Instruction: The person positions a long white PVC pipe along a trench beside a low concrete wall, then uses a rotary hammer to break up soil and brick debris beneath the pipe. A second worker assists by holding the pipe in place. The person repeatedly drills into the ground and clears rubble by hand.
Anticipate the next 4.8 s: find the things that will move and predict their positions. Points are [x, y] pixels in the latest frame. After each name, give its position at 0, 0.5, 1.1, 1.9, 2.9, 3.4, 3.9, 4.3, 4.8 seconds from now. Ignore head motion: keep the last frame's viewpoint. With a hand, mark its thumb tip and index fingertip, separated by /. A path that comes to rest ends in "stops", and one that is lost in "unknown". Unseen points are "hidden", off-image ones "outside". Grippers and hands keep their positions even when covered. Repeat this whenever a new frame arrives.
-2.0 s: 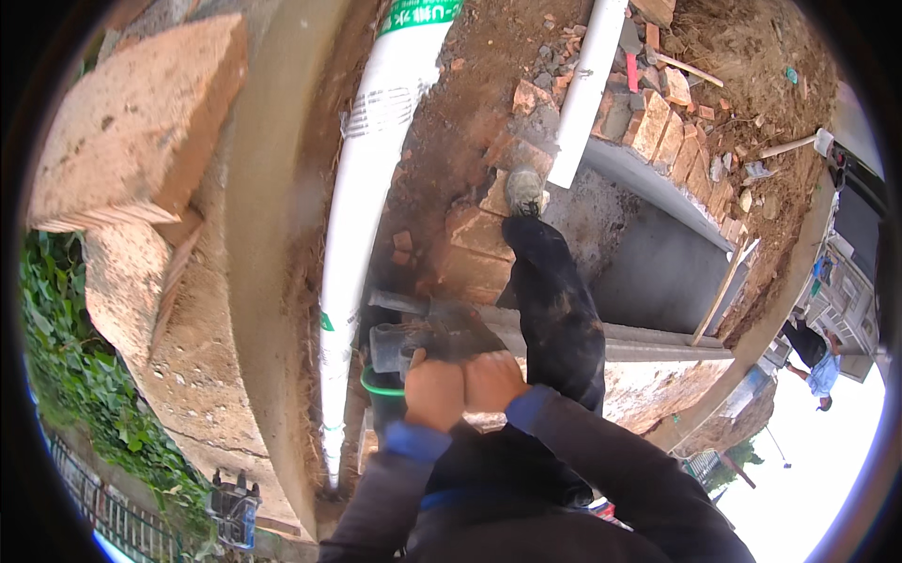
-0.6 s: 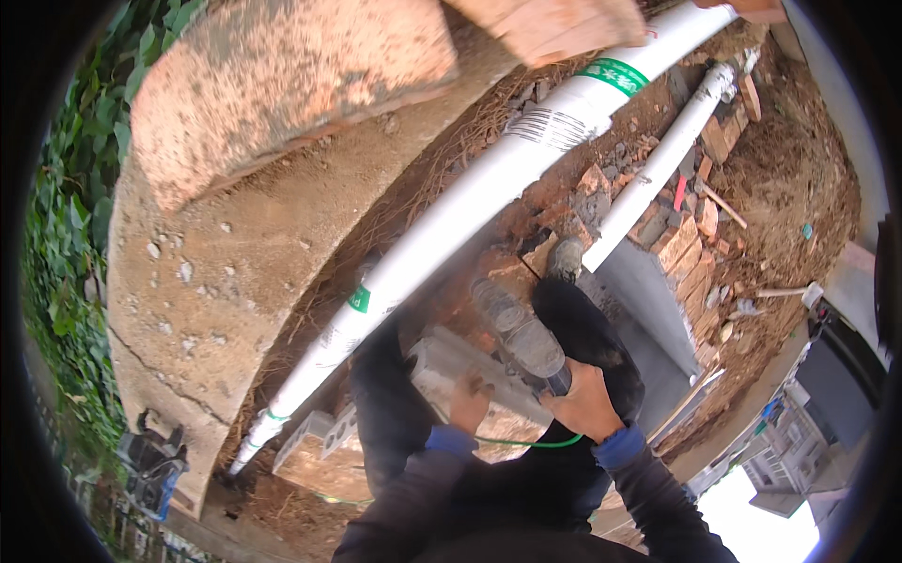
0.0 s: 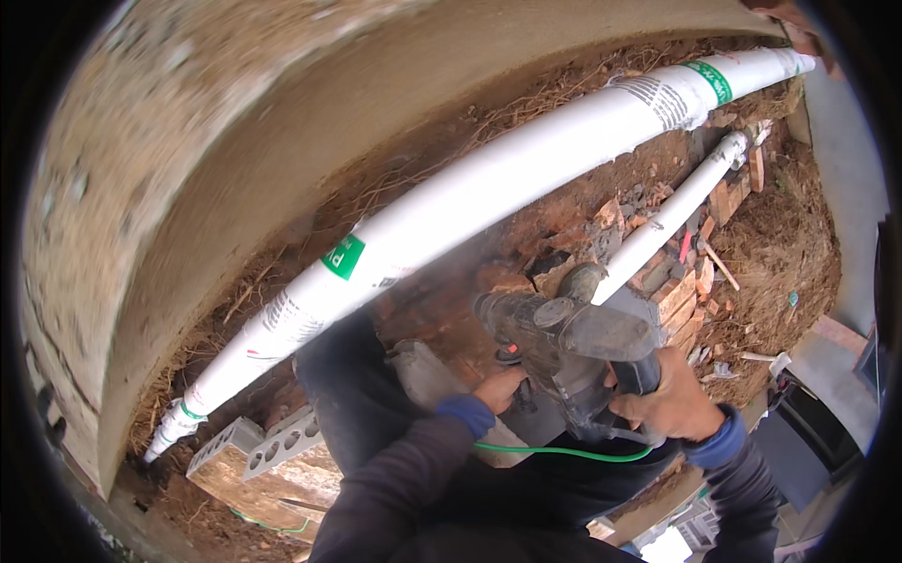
gray rotary hammer with green cord: [571, 355] [564, 326] [548, 333] [494, 331] [526, 313] [493, 328] [580, 362] [540, 308] [529, 304]
left hand: [532, 368]/[532, 357] [536, 334]/[538, 340] [522, 347]/[526, 355] [485, 331]/[487, 335] [524, 335]/[532, 346] [494, 323]/[499, 330] [523, 335]/[527, 342] [513, 319]/[518, 338] [501, 310]/[505, 325]
right hand: [612, 406]/[615, 390] [533, 347]/[539, 327] [518, 339]/[530, 333] [451, 325]/[474, 328] [453, 314]/[488, 326] [455, 312]/[483, 323] [529, 281]/[535, 260] [514, 263]/[525, 267] [516, 268]/[535, 282]

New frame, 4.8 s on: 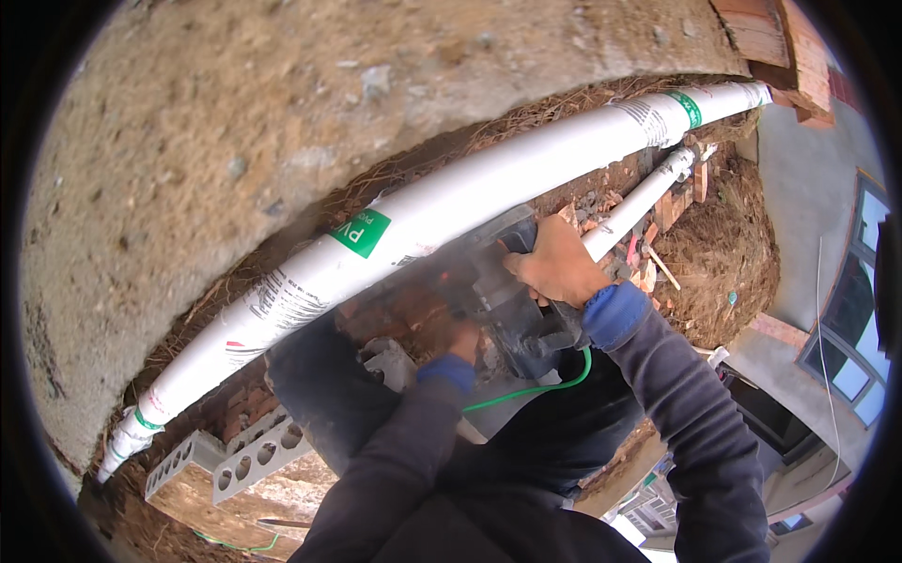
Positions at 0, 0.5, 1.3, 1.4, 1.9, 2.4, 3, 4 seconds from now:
gray rotary hammer with green cord: [510, 298] [538, 319] [484, 307] [506, 308] [481, 313] [513, 310] [473, 298] [462, 301]
left hand: [473, 305]/[477, 321] [477, 315]/[480, 327] [442, 336]/[438, 342] [458, 339]/[445, 343] [454, 331]/[451, 340] [468, 347]/[467, 350] [447, 321]/[449, 329] [452, 342]/[455, 336]
right hand: [516, 262]/[529, 276] [540, 271]/[537, 272] [508, 277]/[508, 271] [538, 283]/[534, 273] [488, 264]/[502, 271] [542, 284]/[547, 293] [491, 266]/[494, 265] [474, 292]/[490, 270]

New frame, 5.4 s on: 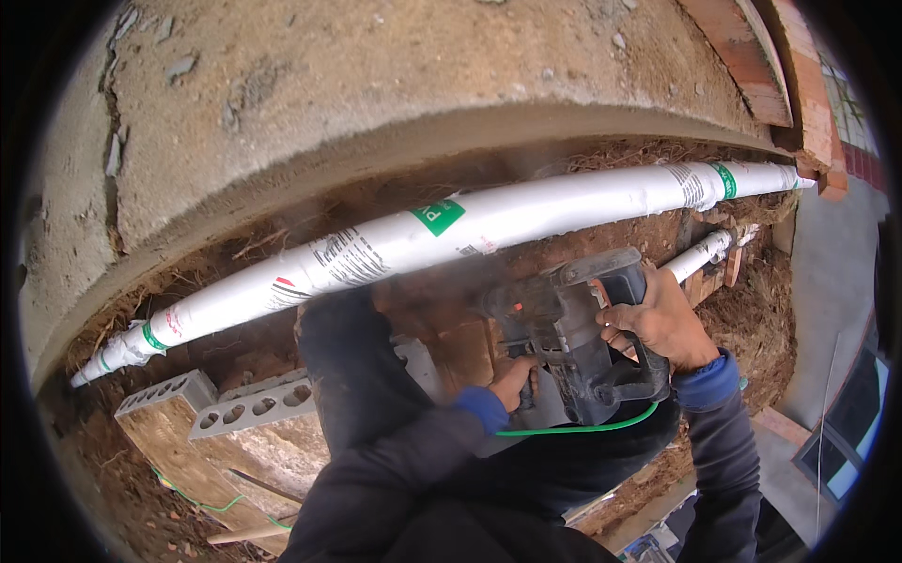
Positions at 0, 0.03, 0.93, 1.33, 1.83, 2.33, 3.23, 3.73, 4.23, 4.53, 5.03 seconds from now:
gray rotary hammer with green cord: [575, 335] [575, 337] [595, 391] [602, 346] [571, 308] [595, 338] [566, 331] [586, 405] [583, 417] [575, 412] [578, 436]
left hand: [540, 362]/[543, 370] [539, 363]/[543, 372] [509, 362]/[500, 356] [549, 353]/[552, 361] [534, 327]/[533, 336] [549, 354]/[550, 366] [518, 351]/[522, 357] [532, 373]/[527, 379] [525, 383]/[515, 378] [508, 392]/[502, 389] [472, 322]/[475, 318]
right hand: [608, 313]/[607, 300] [608, 318]/[606, 301] [615, 390]/[620, 375] [633, 326]/[628, 325] [595, 272]/[597, 278] [641, 318]/[634, 322] [600, 307]/[596, 315] [644, 453]/[647, 435] [651, 461]/[657, 447] [637, 438]/[641, 420] [618, 437]/[627, 418]

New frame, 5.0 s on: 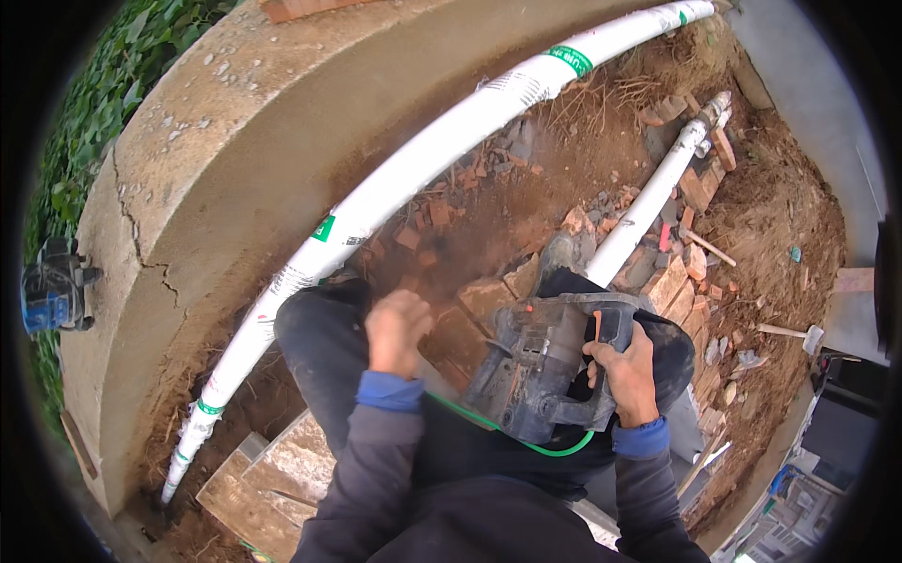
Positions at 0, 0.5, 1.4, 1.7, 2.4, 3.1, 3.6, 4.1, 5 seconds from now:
gray rotary hammer with green cord: [547, 363] [544, 361] [536, 366] [541, 351] [543, 346] [541, 393] [544, 378] [538, 410] [539, 384]
small squarish red brick fragment: hidden hidden hidden hidden [397, 306] [391, 289] [395, 253] [399, 245] [399, 245]
elongated red brick fragment: hidden hidden hidden hidden hidden hidden [370, 336] [357, 322] [387, 271]
left hand: [402, 294]/[409, 292] [327, 268]/[331, 265] [392, 278]/[395, 282] [381, 301]/[394, 300] [371, 303]/[383, 308] [365, 301]/[381, 306] [343, 265]/[357, 261] [360, 318]/[362, 324] [428, 252]/[427, 244]
right hand: [595, 347]/[602, 324] [593, 349]/[587, 320] [588, 337]/[615, 298] [585, 359]/[621, 326] [598, 378]/[618, 346] [595, 446]/[604, 442] [598, 424]/[624, 398] [638, 419]/[608, 431] [612, 410]/[605, 407]

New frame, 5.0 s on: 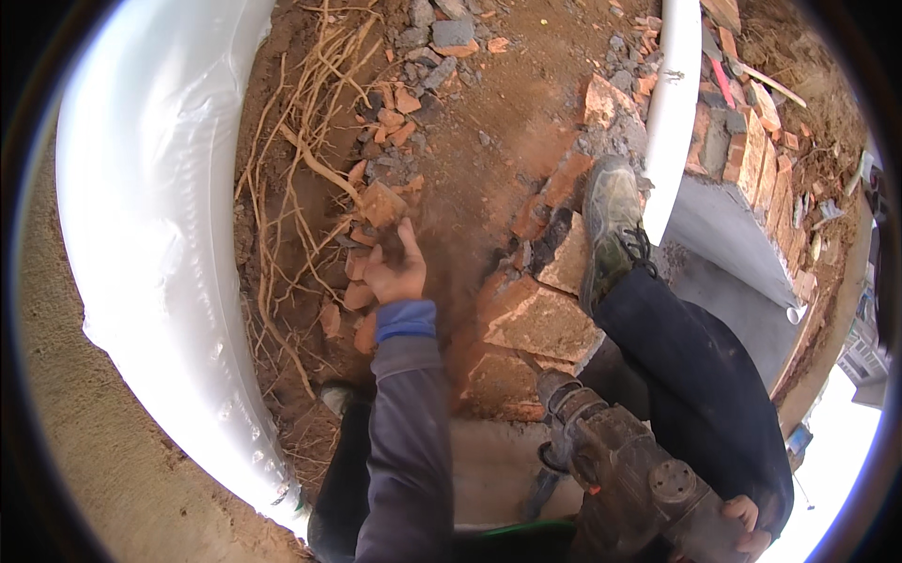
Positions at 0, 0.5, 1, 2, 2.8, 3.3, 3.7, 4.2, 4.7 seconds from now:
gray rotary hammer with green cord: [634, 481] [630, 471] [622, 462] [624, 468] [634, 481] [631, 475] [640, 464] [625, 467] [630, 548]
left hand: [409, 245]/[403, 230] [429, 238]/[433, 237] [452, 194]/[457, 184] [461, 192]/[461, 169] [424, 250]/[427, 236] [468, 290]/[475, 283] [448, 296]/[455, 282] [461, 285]/[466, 280] [446, 368]/[442, 366]
right hand: [720, 546]/[718, 509] [705, 555]/[723, 503] outside/[717, 512] outside outside outside [690, 520]/[701, 524] outside/[728, 512] outside/[730, 476]

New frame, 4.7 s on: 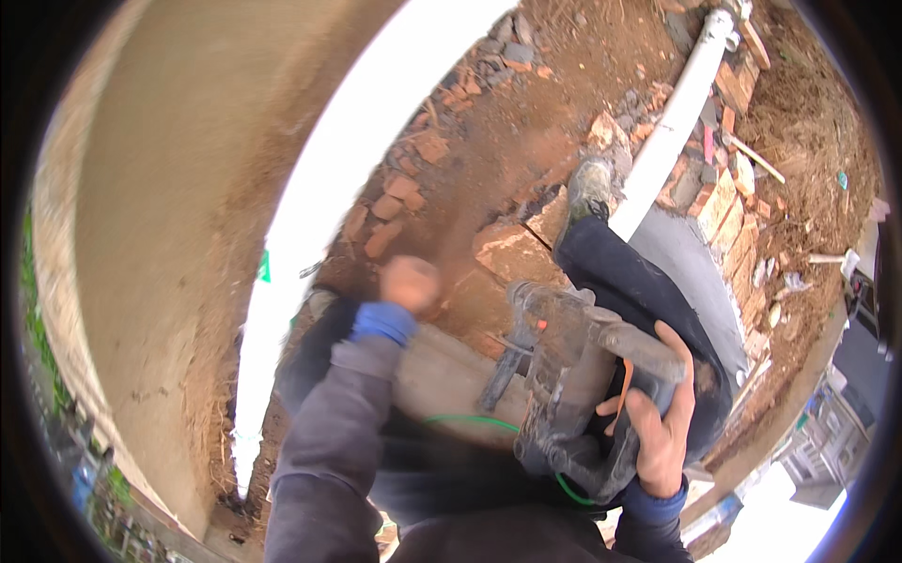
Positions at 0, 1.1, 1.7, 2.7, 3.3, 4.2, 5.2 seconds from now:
gray rotary hammer with green cord: [585, 387] [527, 291] [503, 263] [484, 261] [515, 246] [494, 243] [473, 235]
left hand: [439, 278]/[435, 278] [522, 319]/[521, 336] [501, 297]/[508, 310] [477, 298]/[486, 305] [500, 292]/[505, 293] [494, 289]/[504, 290] [458, 267]/[468, 273]
right hand: [634, 400]/[662, 332] [511, 230]/[508, 199] [454, 216]/[465, 208] [439, 221]/[453, 226] [469, 202]/[484, 206] [448, 190]/[454, 177] [422, 168]/[431, 171]

